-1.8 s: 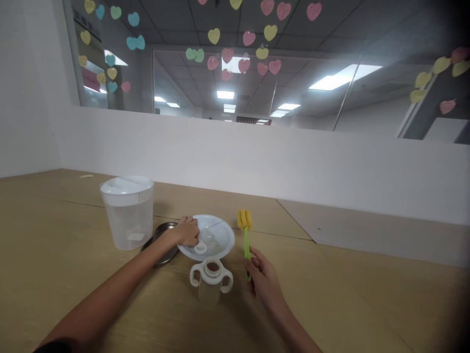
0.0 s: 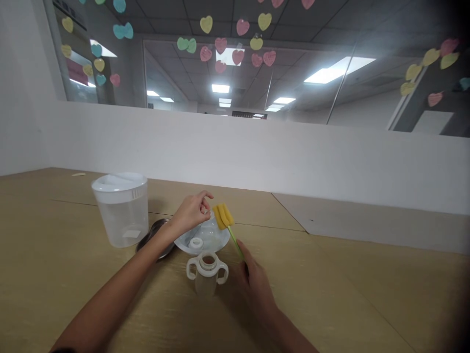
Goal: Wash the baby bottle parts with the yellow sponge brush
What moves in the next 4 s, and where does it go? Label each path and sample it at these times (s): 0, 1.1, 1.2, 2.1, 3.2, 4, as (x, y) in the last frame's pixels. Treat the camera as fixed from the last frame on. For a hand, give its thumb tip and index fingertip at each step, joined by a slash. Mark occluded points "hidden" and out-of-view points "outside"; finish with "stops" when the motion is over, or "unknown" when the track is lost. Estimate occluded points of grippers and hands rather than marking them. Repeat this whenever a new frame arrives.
yellow sponge brush with green handle: (233, 236) (227, 239) (229, 237) (229, 238) (228, 245) (231, 238)
clear straw with round disc and white weight: (205, 211) (201, 204) (191, 203) (154, 236) stops
clear plastic bottle cap: (209, 236) hidden hidden (210, 237) (212, 220) hidden
left hand: (206, 213)/(214, 200) (199, 205)/(205, 193) (186, 203)/(193, 194) (209, 232)/(211, 225) (217, 212)/(206, 218) unknown
right hand: (242, 264)/(237, 241) (240, 268)/(233, 246) (241, 267)/(234, 245) (241, 263)/(235, 245) (241, 275)/(232, 254) (243, 268)/(236, 250)

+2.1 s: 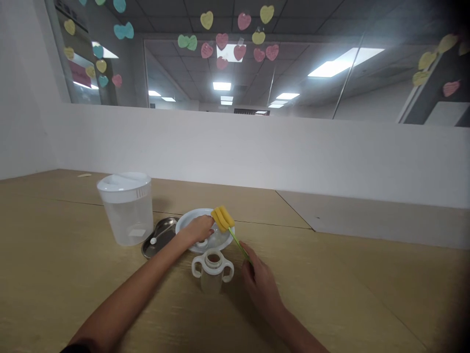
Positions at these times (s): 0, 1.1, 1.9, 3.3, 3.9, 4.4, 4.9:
yellow sponge brush with green handle: (234, 236) (233, 243) (236, 236) (240, 238) (246, 230) (252, 227) (248, 230)
clear plastic bottle cap: (214, 235) (217, 218) hidden hidden hidden (173, 230) hidden
clear silicone nipple: hidden hidden hidden (223, 217) (165, 238) (163, 244) (163, 244)
left hand: (213, 231)/(215, 223) (221, 211)/(210, 217) unknown
right hand: (247, 262)/(240, 243) (247, 273)/(237, 253) (248, 266)/(242, 249) (245, 262)/(238, 246) (251, 256)/(246, 241) stops

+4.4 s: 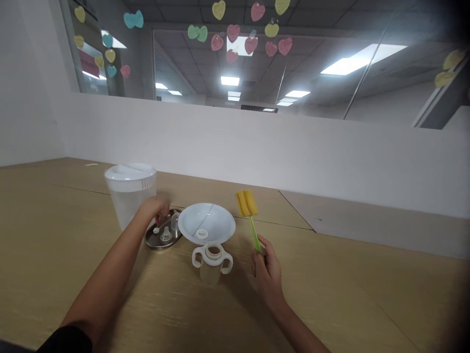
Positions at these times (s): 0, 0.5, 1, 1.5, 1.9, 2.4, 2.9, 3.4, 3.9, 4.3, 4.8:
yellow sponge brush with green handle: (253, 224) (249, 226) (247, 228) (240, 237) (239, 236) (245, 229) (243, 228) (247, 226) (257, 225) (234, 236) (231, 241)
baby bottle with two white handles: (211, 264) (211, 264) (211, 264) (211, 264) (211, 264) (211, 264) (211, 264) (212, 265) (217, 237) (204, 207) (212, 223)
white screw collar ring: (202, 233) (202, 233) (205, 232) (223, 205) (222, 206) (196, 221) (167, 233) stops
left hand: (161, 225)/(168, 220) (208, 234)/(208, 229) (201, 236)/(208, 229) (220, 207)/(225, 199) (219, 210)/(223, 200) (192, 227)/(202, 215) (171, 236)/(167, 230) (210, 268)/(220, 240) (209, 247)/(224, 225) (203, 213)/(217, 205) (218, 228)/(228, 227)
right hand: (254, 250)/(252, 236) (252, 252)/(248, 237) (251, 253)/(248, 238) (251, 261)/(242, 246) (251, 261)/(242, 246) (252, 254)/(245, 240) (252, 253)/(246, 241) (252, 251)/(249, 239) (258, 252)/(255, 239) (248, 260)/(237, 244) (247, 264)/(236, 249)

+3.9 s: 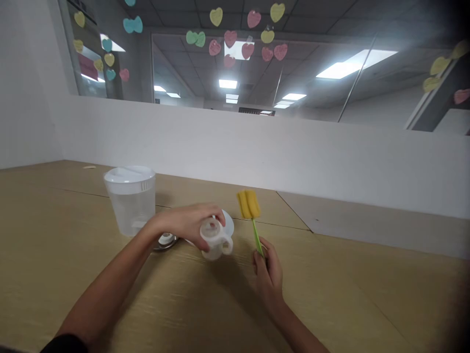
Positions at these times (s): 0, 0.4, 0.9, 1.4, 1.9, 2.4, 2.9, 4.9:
yellow sponge brush with green handle: (255, 226) (232, 237) (229, 242) (227, 243) (240, 237) (257, 224) (248, 240) (239, 254)
baby bottle with two white handles: (216, 238) (203, 209) (210, 225) (211, 225) (208, 212) (199, 201) (216, 208) (216, 262)
clear straw with round disc and white weight: (162, 227) (162, 227) (162, 227) (162, 227) (162, 227) (162, 227) hidden (172, 218)
left hand: (208, 248)/(222, 226) (202, 214)/(216, 206) (217, 229)/(226, 228) (208, 228)/(226, 224) (208, 215)/(223, 209) (208, 204)/(216, 202) (221, 212)/(224, 181) (168, 219)/(170, 219)
right hand: (256, 252)/(253, 239) (246, 260)/(236, 244) (245, 265)/(235, 250) (238, 265)/(232, 253) (253, 251)/(248, 247) (272, 237)/(270, 238) (251, 250)/(253, 241) unknown

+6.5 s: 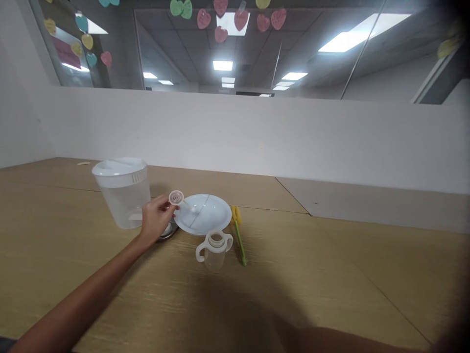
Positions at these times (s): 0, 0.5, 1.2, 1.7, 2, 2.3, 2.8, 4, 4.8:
clear straw with round disc and white weight: (176, 198) (173, 209) (181, 213) (184, 214) stops
thin wire straw brush: (201, 210) (201, 210) (201, 203) (192, 193) (186, 199) (188, 199) (187, 200) (181, 204) hidden
left hand: (175, 203)/(178, 206) (175, 212)/(179, 209) (182, 215)/(186, 213) (185, 217)/(188, 217) stops

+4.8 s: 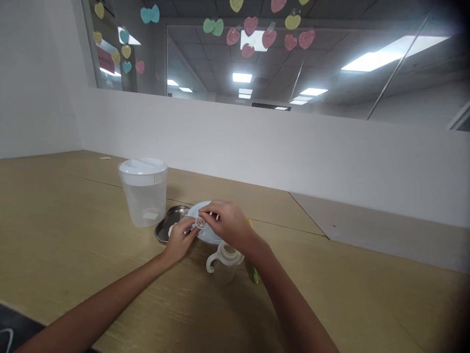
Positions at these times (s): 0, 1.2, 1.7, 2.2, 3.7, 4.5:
white screw collar ring: (171, 231) (171, 231) hidden hidden hidden (178, 215)
clear straw with round disc and white weight: (201, 222) (200, 222) (216, 230) (222, 202) hidden hidden
thin wire straw brush: hidden (233, 193) (232, 215) (225, 227) (218, 230) (218, 230)
left hand: (201, 226)/(203, 225) (200, 223)/(204, 221) (210, 229)/(214, 232) (219, 202)/(222, 201) (208, 222)/(206, 224) (180, 204)/(171, 214)
right hand: (202, 215)/(199, 220) (259, 182)/(259, 193) (242, 196)/(241, 200) (251, 217)/(251, 219) (230, 241)/(226, 227) (231, 227)/(230, 214)

